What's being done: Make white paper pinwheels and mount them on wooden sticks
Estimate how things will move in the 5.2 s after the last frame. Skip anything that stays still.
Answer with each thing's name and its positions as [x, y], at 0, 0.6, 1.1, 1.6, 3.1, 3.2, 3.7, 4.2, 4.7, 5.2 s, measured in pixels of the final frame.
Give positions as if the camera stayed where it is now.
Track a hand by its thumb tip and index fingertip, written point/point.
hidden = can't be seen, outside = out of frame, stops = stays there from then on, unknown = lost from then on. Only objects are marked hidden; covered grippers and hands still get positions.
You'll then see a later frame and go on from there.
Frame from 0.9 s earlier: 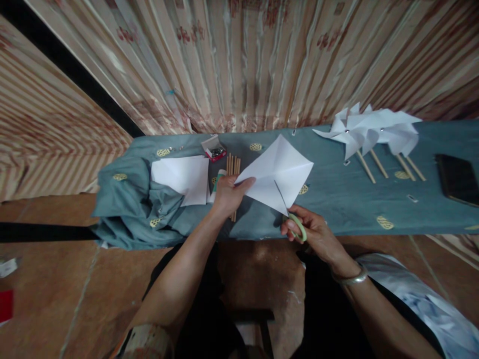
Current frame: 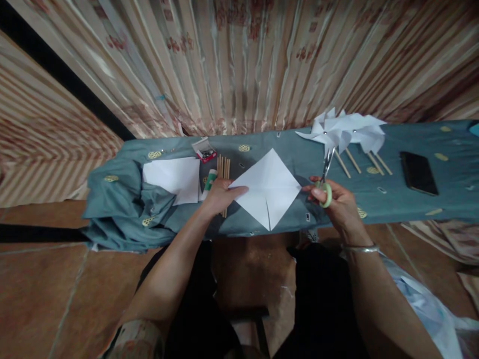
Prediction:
creased white paper square: [267, 188] [272, 202] [281, 176] [274, 168] [251, 154] stops
scissors with green handles: [323, 181] [308, 188] [317, 181] [307, 177] [261, 212] stops
left hand: [249, 189]/[244, 194] [255, 201]/[249, 206] [251, 173]/[253, 169] [275, 187]/[270, 180] [254, 171]/[244, 161] [254, 171]/[244, 161] [254, 171]/[245, 167] stops
right hand: [309, 189]/[309, 180] [295, 200]/[298, 185] [299, 190]/[305, 180] [288, 183]/[294, 176] [254, 218]/[250, 218] stops

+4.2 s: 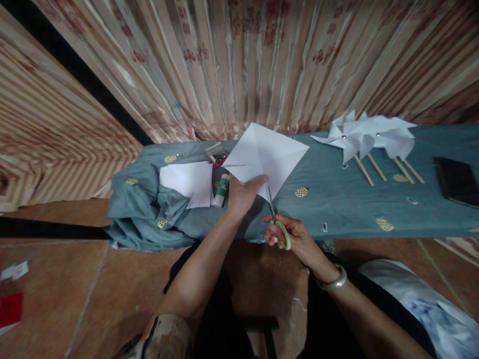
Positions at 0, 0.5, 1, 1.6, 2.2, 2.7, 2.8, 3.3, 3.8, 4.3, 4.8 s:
creased white paper square: [264, 161] [264, 160] [263, 160] [265, 162] [267, 166] [269, 167] [270, 168] [271, 168] [274, 171] stops
left hand: [267, 177]/[258, 173] [266, 177]/[258, 174] [266, 177]/[258, 173] [264, 177]/[258, 174] [265, 180]/[258, 178] [265, 182]/[258, 178] [266, 183]/[258, 178] [267, 184]/[260, 180] [269, 185]/[265, 178] stops
right hand: [266, 226]/[263, 224] [266, 227]/[262, 224] [264, 227]/[262, 225] [267, 227]/[264, 224] [267, 226]/[263, 223] [267, 226]/[266, 223] [268, 225]/[266, 223] [268, 224]/[266, 222] [270, 223]/[266, 222] [270, 224]/[269, 224] [268, 224]/[274, 219]

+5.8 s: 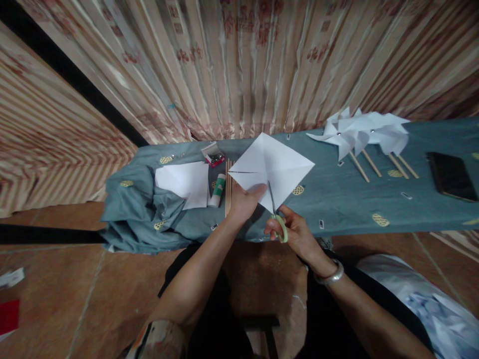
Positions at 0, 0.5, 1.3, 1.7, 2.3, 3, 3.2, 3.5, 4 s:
creased white paper square: [269, 171] [269, 170] [271, 172] [269, 173] [264, 170] [275, 182] [287, 197] [286, 197] [285, 172]
scissors with green handles: [274, 213] [275, 213] [275, 213] [275, 214] [275, 218] [345, 187] [332, 189] [326, 192] [324, 183]
left hand: [265, 186]/[262, 179] [265, 185]/[261, 177] [266, 188]/[264, 183] [266, 187]/[263, 181] [262, 183]/[255, 178] [264, 195]/[259, 183] [273, 208]/[270, 204] [276, 202]/[271, 202] [290, 191]/[284, 185]
right hand: [265, 222]/[270, 217] [264, 222]/[270, 217] [266, 222]/[266, 214] [265, 220]/[266, 214] [265, 226]/[266, 208] [341, 190]/[324, 190] [322, 194]/[315, 192] [306, 205]/[309, 193] [301, 188]/[306, 185]

